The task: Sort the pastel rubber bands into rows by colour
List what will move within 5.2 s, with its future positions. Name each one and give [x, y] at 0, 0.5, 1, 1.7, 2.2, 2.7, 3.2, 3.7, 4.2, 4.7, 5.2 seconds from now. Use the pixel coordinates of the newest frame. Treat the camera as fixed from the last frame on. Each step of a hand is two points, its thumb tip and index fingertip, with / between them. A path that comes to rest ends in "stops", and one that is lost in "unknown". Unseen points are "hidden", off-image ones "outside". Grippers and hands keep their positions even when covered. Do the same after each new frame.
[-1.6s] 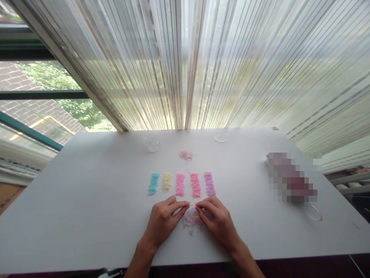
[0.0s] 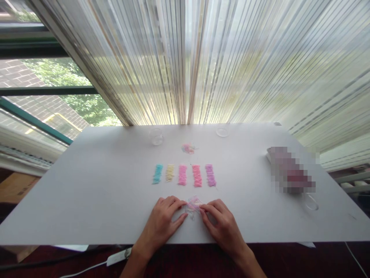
pale yellow rubber band: hidden hidden [190, 216] [193, 217] [196, 216] [195, 216] [193, 213] [169, 182] stops
left hand: [184, 213]/[187, 207] [183, 212]/[183, 215] [185, 213]/[185, 218] [188, 216]/[192, 215] [192, 216]/[195, 218] [191, 218]/[196, 216] [188, 214]/[191, 216] [165, 184]/[167, 184] [164, 181]/[165, 181] stops
right hand: [203, 211]/[198, 210] [199, 221]/[197, 222] [195, 217]/[196, 225] [198, 219]/[196, 222] [202, 219]/[198, 222] [200, 217]/[196, 208] [199, 215]/[196, 218] [213, 203]/[211, 205] stops

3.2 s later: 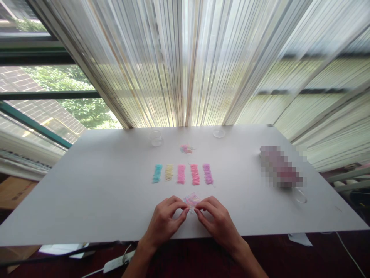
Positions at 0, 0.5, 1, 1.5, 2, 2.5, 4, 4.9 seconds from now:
pale yellow rubber band: [191, 208] [168, 180] [168, 178] [168, 179] [167, 179] [168, 179] hidden hidden
left hand: [187, 209]/[190, 211] [165, 181]/[167, 182] [164, 179]/[165, 180] [165, 179]/[165, 179] [165, 179]/[164, 178] [166, 181]/[165, 179] [184, 209]/[185, 209] [185, 208]/[184, 208]
right hand: [197, 209]/[195, 212] [211, 199]/[208, 201] [211, 198]/[209, 200] [211, 198]/[209, 200] [211, 198]/[209, 200] [211, 198]/[209, 201] [195, 208]/[193, 212] [201, 206]/[199, 209]

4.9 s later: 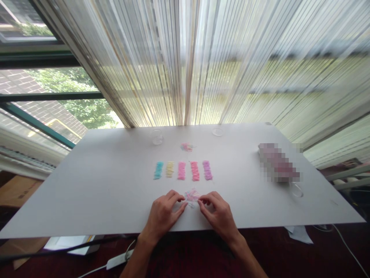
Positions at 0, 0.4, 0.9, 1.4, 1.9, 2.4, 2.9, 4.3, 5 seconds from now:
pale yellow rubber band: [188, 202] [193, 203] [193, 202] [193, 203] [192, 203] [189, 198] [169, 175] [169, 177] hidden
left hand: [185, 202]/[184, 202] [190, 204]/[192, 204] [190, 204]/[192, 204] [189, 204]/[193, 203] [189, 204]/[192, 205] [183, 198]/[186, 199] [166, 175]/[167, 176] [180, 200]/[181, 200] [189, 199]/[191, 200]
right hand: [201, 200]/[199, 203] [197, 205]/[195, 204] [197, 204]/[195, 206] [197, 205]/[195, 206] [197, 204]/[194, 206] [196, 199]/[193, 201] [210, 193]/[207, 196] [205, 205]/[201, 205] [197, 198]/[193, 199]

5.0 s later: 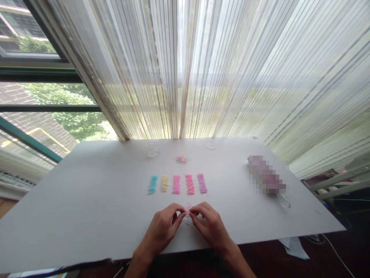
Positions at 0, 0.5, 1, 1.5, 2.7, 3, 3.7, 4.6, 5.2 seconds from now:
pale yellow rubber band: [187, 213] [187, 208] [187, 207] [189, 206] [187, 210] [187, 209] [183, 204] [163, 191] [164, 192]
left hand: [184, 214]/[186, 216] [185, 210]/[186, 210] [185, 209]/[187, 208] [186, 210]/[187, 208] [184, 213]/[187, 212] [185, 211]/[185, 211] [178, 206]/[180, 206] [159, 193]/[161, 193] [162, 196]/[164, 195]

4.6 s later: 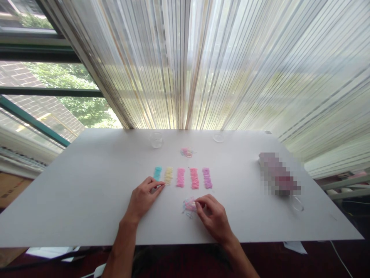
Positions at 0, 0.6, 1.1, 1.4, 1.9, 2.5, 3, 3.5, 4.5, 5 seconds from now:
left hand: [163, 185]/[164, 185] [165, 188]/[167, 187] [166, 187]/[167, 186] [166, 191]/[168, 188] [189, 207]/[191, 202] [186, 206]/[188, 205] [188, 206]/[191, 203] [191, 205]/[193, 206] [188, 207]/[189, 208] [187, 208]/[190, 209]
right hand: [198, 203]/[195, 206] [198, 203]/[195, 205] [200, 201]/[197, 205] [209, 201]/[206, 203] [202, 206]/[198, 206] [199, 205]/[197, 208] [202, 204]/[199, 206] [201, 204]/[198, 207] [197, 207]/[198, 211] [194, 212]/[191, 206]

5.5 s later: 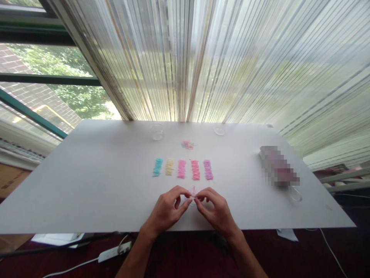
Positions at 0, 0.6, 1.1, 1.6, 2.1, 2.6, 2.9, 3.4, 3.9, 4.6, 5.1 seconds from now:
pale yellow rubber band: [193, 198] [193, 198] [192, 200] [186, 193] [168, 176] [168, 176] [169, 176] [170, 176] [169, 176] hidden hidden
left hand: [190, 199]/[191, 198] [189, 200]/[192, 199] [187, 202]/[188, 201] [182, 192]/[182, 192] [165, 176]/[166, 176] [164, 177]/[165, 174] [166, 179]/[168, 178] [167, 179]/[168, 178] [167, 183]/[169, 180] [187, 200]/[190, 196] [187, 191]/[193, 188]
right hand: [197, 199]/[195, 201] [196, 202]/[194, 198] [197, 201]/[195, 202] [194, 196]/[191, 195] [199, 195]/[197, 196] [199, 194]/[196, 195] [199, 194]/[196, 196] [200, 194]/[196, 195] [206, 197]/[201, 196] [199, 202]/[197, 203] [199, 192]/[192, 189]

